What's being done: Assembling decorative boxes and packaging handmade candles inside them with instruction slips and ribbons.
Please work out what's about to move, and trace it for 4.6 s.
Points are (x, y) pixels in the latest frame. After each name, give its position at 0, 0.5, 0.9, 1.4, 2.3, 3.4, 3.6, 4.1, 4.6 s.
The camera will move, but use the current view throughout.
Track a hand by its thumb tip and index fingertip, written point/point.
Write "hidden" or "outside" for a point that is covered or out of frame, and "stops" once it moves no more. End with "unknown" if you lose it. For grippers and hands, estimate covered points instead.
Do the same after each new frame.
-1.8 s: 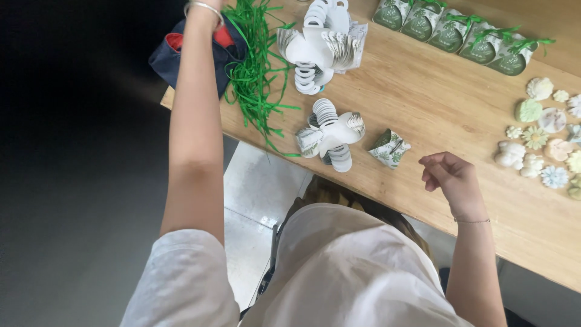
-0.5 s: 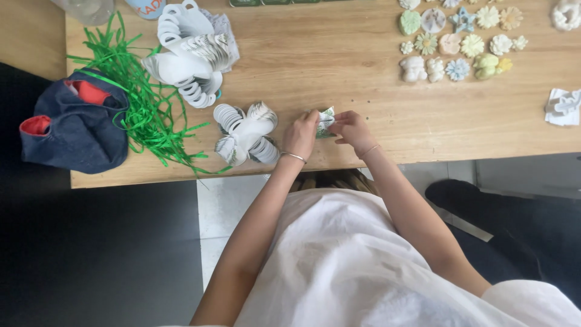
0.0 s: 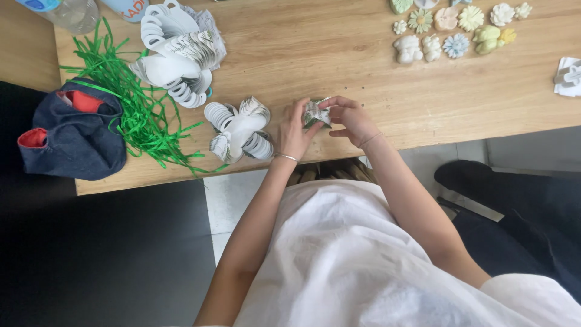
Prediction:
green and white leaf-print gift box: (316, 114) (312, 118) (314, 118) (325, 116) (327, 120) (319, 115) (319, 134) (267, 136) (248, 123)
clear plastic bag with instruction slip: hidden hidden hidden hidden (325, 124) (370, 97) stops
left hand: (321, 124)/(307, 100) (303, 132)/(293, 118) (305, 131)/(298, 118) (305, 134)/(297, 113) (326, 147)/(310, 101) (295, 128)/(299, 113) (280, 128)/(285, 112) (227, 145)/(220, 131) (237, 135)/(228, 124)
right hand: (330, 113)/(321, 107) (313, 120)/(324, 99) (328, 107)/(333, 99) (352, 95)/(352, 92) (326, 123)/(332, 113) (323, 80)/(332, 58) (290, 100)/(301, 57) (274, 115)/(264, 100) (224, 98)/(212, 91)

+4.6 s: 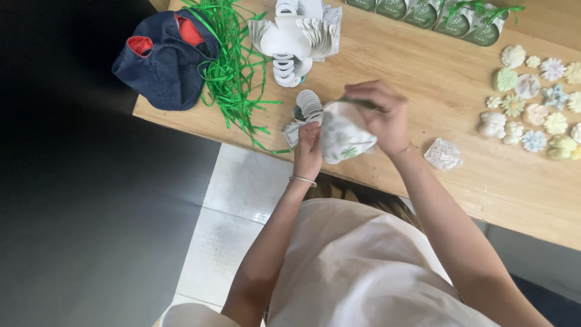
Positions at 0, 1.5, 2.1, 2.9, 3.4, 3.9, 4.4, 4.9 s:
green and white leaf-print gift box: (346, 133) (311, 138) (329, 133) stops
white flower candle: (443, 154) (443, 154) (443, 154) (450, 150) (426, 151) (428, 136) (426, 143) (421, 153)
clear plastic bag with instruction slip: (443, 154) (443, 154) (443, 154) (449, 150) (428, 147) (434, 137) (429, 142) (424, 149)
left hand: (324, 137)/(320, 123) (325, 166)/(308, 158) (313, 151)/(320, 144) (449, 148)/(424, 119) (441, 132)/(430, 134) (435, 120)/(429, 122) (431, 120)/(423, 126) (432, 124)/(430, 131)
right hand: (354, 103)/(350, 93) (308, 119)/(310, 110) (438, 143)/(449, 136) (461, 162)/(467, 156) (447, 163)/(469, 159) (476, 156)/(461, 149) (462, 157)/(458, 149) (446, 164)/(438, 160)

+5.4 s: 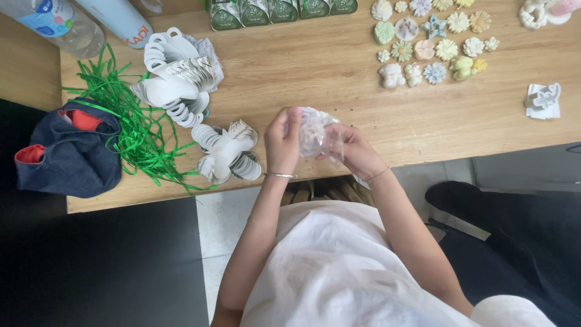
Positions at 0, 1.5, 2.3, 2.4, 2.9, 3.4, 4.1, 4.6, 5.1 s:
white flower candle: (314, 133) (333, 109) (330, 111) (329, 111) (312, 100) (325, 113) (374, 97) (449, 85) (516, 59)
clear plastic bag with instruction slip: (318, 134) (315, 164) (323, 158) (323, 155) (307, 158) (298, 159) (292, 165) (307, 158) (280, 148)
left hand: (298, 109)/(301, 110) (337, 128)/(324, 98) (340, 120)/(317, 104) (335, 114)/(313, 104) (293, 98)/(319, 98) (307, 114)/(327, 107) (300, 121)/(327, 126) (290, 108)/(324, 121) (270, 133)/(278, 136)
right hand: (324, 142)/(317, 136) (348, 111)/(338, 103) (360, 105)/(324, 112) (362, 104)/(324, 116) (346, 116)/(327, 111) (330, 132)/(336, 88) (362, 109)/(382, 83) (448, 82)/(446, 81) (500, 62)/(526, 53)

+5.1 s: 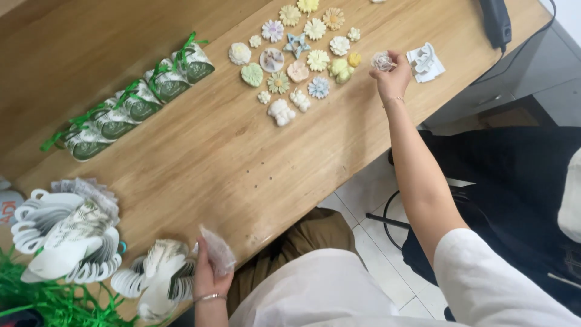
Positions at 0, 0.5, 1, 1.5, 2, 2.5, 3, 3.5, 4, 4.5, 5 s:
white flower candle: (382, 63) (361, 60) (368, 61) stops
clear plastic bag with instruction slip: (217, 252) (232, 252) (251, 207) (208, 218) (211, 248) (214, 242) (240, 220) (234, 256) (224, 280) (178, 270) (119, 223)
large stack of flat box blanks: (69, 240) (69, 240) (69, 240) (69, 240) (69, 240) (69, 240) (69, 240) (69, 240) (69, 240) (69, 240) (39, 260)
left hand: (199, 244)/(210, 239) (217, 250)/(217, 239) (225, 214)/(228, 209) (184, 249)/(179, 242) (197, 264)/(174, 247) (191, 260)/(193, 251) (139, 279)/(168, 268) (214, 283)/(183, 271) (187, 291)/(186, 289) (125, 281)/(133, 276) (70, 234)/outside
right hand: (371, 71)/(387, 53) (356, 69)/(363, 49) (284, 195)/(278, 171) (225, 250)/(220, 246) (235, 263)/(235, 259) (201, 246)/(209, 233) (257, 205)/(259, 220) (249, 226)/(253, 228) (215, 269)/(216, 257) (170, 248)/(163, 216) (122, 219)/(110, 216)

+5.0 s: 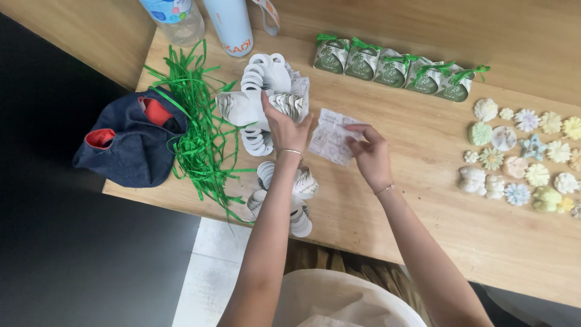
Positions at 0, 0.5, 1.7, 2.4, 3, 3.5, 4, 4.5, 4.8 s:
clear plastic bag with instruction slip: (334, 136) (297, 100) (321, 99) stops
green and white leaf-print gift box: (456, 85) (456, 85) (456, 85) (471, 96) (404, 216) (397, 218) (385, 213) (387, 216) (392, 215)
green satin ribbon: (464, 74) (464, 74) (464, 74) (469, 90) (406, 213) (400, 215) (388, 203) (382, 202) (400, 196)
large stack of flat box blanks: (263, 105) (256, 94) (281, 100) stops
left hand: (312, 113)/(264, 93) (271, 96)/(231, 72) (337, 205)/(328, 191) (367, 209)/(369, 202) (405, 210)/(396, 195) (390, 215)/(380, 218) (363, 213)/(359, 187) (379, 230)/(389, 192) (384, 231)/(380, 181)
right hand: (351, 139)/(348, 129) (306, 104)/(301, 85) (489, 110)/(515, 94) (492, 98)/(494, 91) (415, 218)/(415, 210) (402, 220)/(408, 211) (401, 223)/(408, 216) (389, 203)/(395, 197) (421, 200)/(429, 195)

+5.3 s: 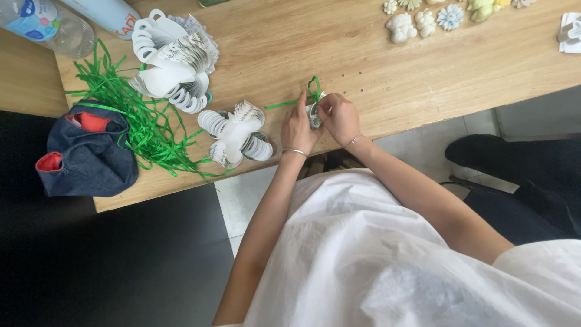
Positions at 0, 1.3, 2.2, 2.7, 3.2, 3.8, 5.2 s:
green and white leaf-print gift box: (315, 113) (320, 110) (292, 122) (292, 122) (296, 115) (314, 109) (314, 115)
green satin ribbon: (314, 94) (374, 66) (114, 109) (106, 108) hidden hidden hidden
left hand: (323, 127)/(302, 89) (334, 133)/(299, 91) (58, 126)/(65, 114) (123, 115)/(117, 111) (240, 108)/(223, 88) (320, 124)/(311, 90) (320, 122)/(309, 101)
right hand: (318, 108)/(322, 106) (406, 38)/(392, 48) (278, 71)/(280, 67) (310, 77)/(309, 75) (295, 121)/(297, 91) (311, 105)/(315, 92) (324, 106)/(323, 106)

